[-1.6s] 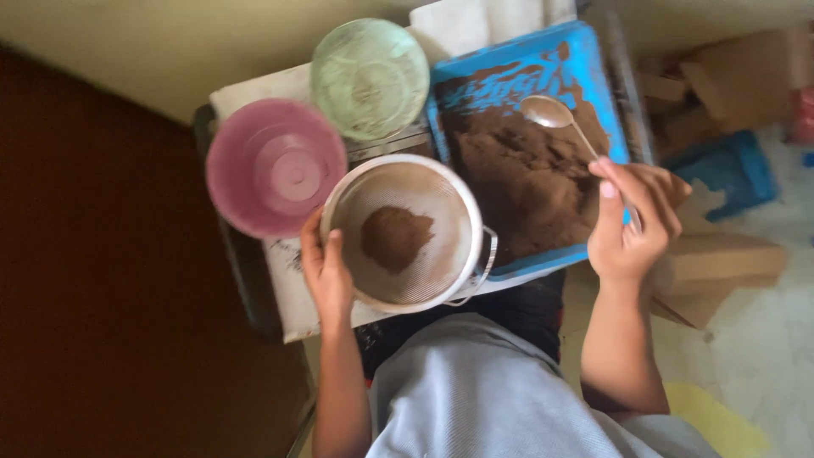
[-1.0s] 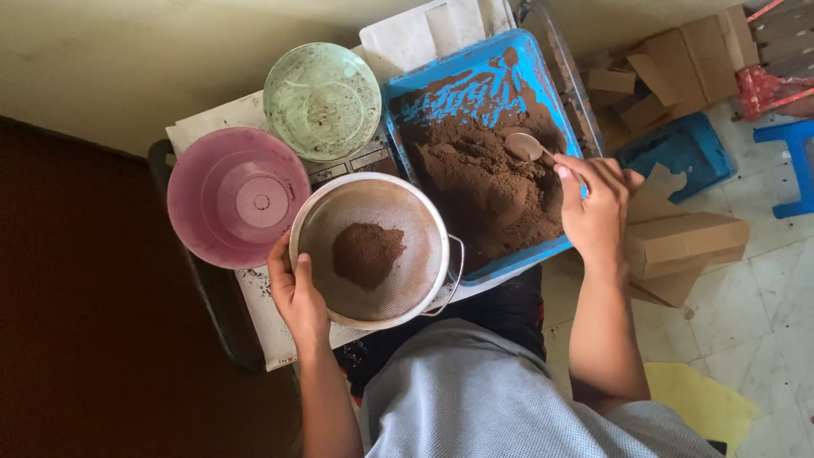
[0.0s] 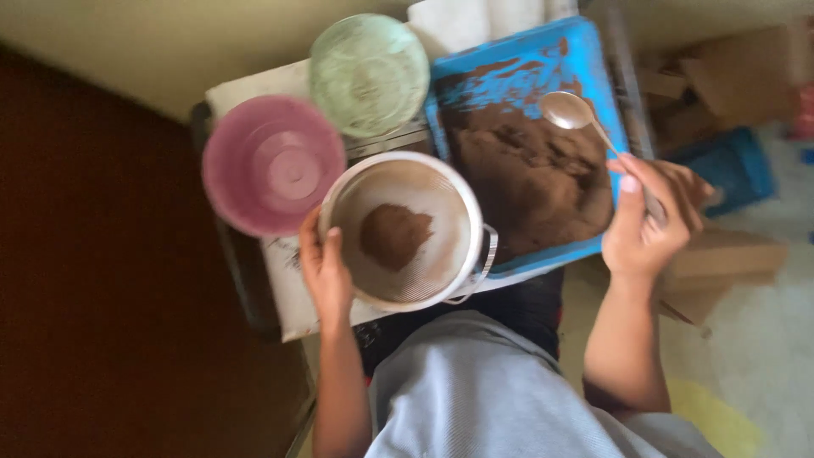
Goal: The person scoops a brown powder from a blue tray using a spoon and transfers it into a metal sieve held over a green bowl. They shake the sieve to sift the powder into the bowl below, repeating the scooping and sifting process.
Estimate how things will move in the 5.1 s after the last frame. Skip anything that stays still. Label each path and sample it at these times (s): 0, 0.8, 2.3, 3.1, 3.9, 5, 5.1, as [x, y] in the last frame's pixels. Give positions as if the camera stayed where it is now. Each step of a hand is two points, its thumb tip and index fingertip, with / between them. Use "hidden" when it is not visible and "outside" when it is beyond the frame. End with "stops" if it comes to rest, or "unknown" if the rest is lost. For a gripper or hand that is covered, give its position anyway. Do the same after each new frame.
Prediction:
metal spoon: [596, 126] [602, 147] [589, 152] [524, 152] [611, 140] [547, 162] [536, 162]
right hand: [635, 174]/[620, 160] [632, 165]/[617, 162] [607, 167]/[598, 157] [576, 208]/[557, 193] [629, 162]/[618, 148] [599, 206]/[581, 194] [592, 231]/[579, 212]

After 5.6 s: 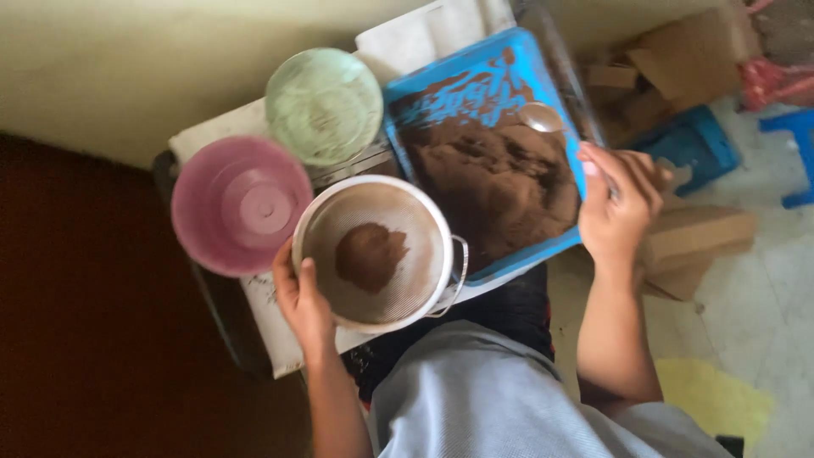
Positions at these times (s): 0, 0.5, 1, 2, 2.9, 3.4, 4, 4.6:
metal spoon: [566, 131] [563, 147] [549, 144] [571, 136] [483, 168] [529, 143] [544, 132] [546, 134]
right hand: [597, 156]/[581, 150] [578, 163]/[568, 152] [574, 162]/[564, 156] [591, 157]/[579, 146] [533, 201]/[516, 191] [558, 171]/[544, 161] [564, 153]/[553, 143] [566, 153]/[557, 144]

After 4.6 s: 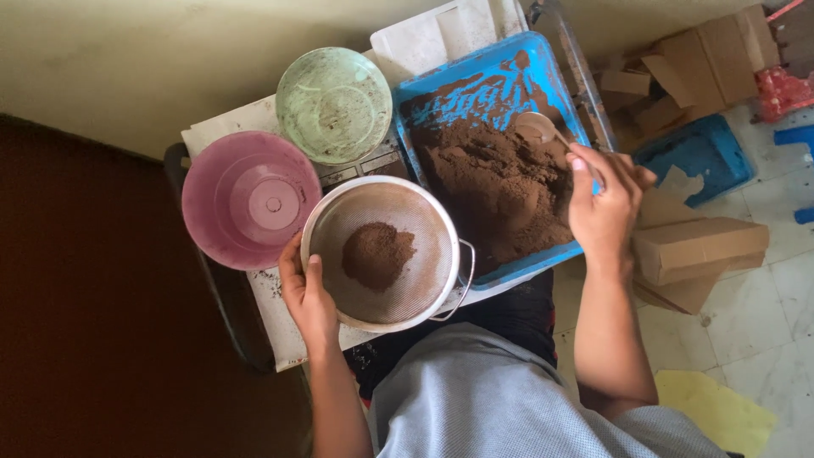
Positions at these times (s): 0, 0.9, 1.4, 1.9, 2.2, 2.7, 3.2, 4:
metal spoon: [558, 136] [552, 126] [565, 128] [540, 138] [545, 139] [485, 167] [555, 139] [508, 160]
right hand: [578, 156]/[570, 147] [582, 163]/[567, 151] [580, 148]/[574, 135] [560, 151]/[551, 144] [567, 153]/[562, 146] [545, 224]/[529, 205] [576, 156]/[565, 146] [547, 180]/[533, 172]

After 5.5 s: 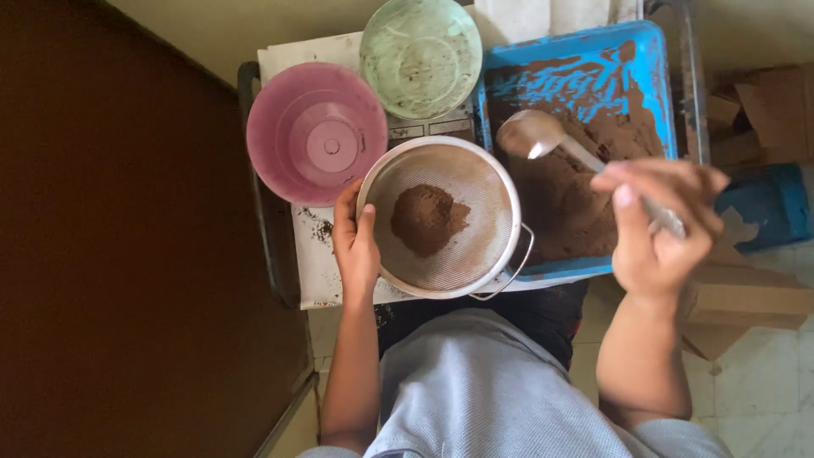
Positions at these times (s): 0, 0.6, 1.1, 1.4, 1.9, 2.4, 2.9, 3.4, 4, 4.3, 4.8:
metal spoon: [572, 148] [590, 123] [581, 127] [592, 129] [603, 126] [585, 118] [590, 125] [601, 136] [596, 122] [582, 129] [595, 129]
right hand: [631, 183]/[607, 177] [610, 139]/[599, 128] [605, 142]/[594, 134] [631, 158]/[617, 146] [644, 152]/[627, 146] [599, 140]/[589, 129] [616, 141]/[605, 134] [661, 194]/[641, 177] [610, 139]/[603, 126] [600, 144]/[591, 137] [645, 162]/[624, 155]

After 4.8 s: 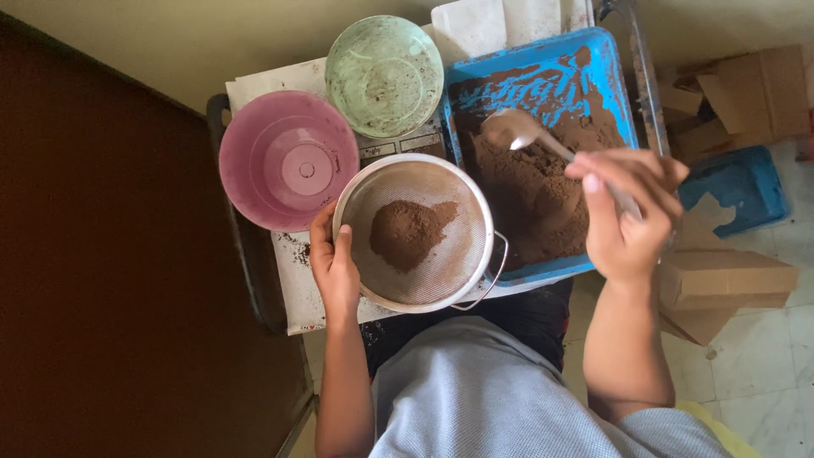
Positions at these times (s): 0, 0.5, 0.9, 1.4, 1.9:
metal spoon: [548, 141] [562, 121] [550, 131] [543, 134] [552, 137]
right hand: [597, 169]/[578, 164] [593, 146]/[576, 141] [559, 146]/[551, 135] [567, 151]/[556, 142] [607, 184]/[588, 175]

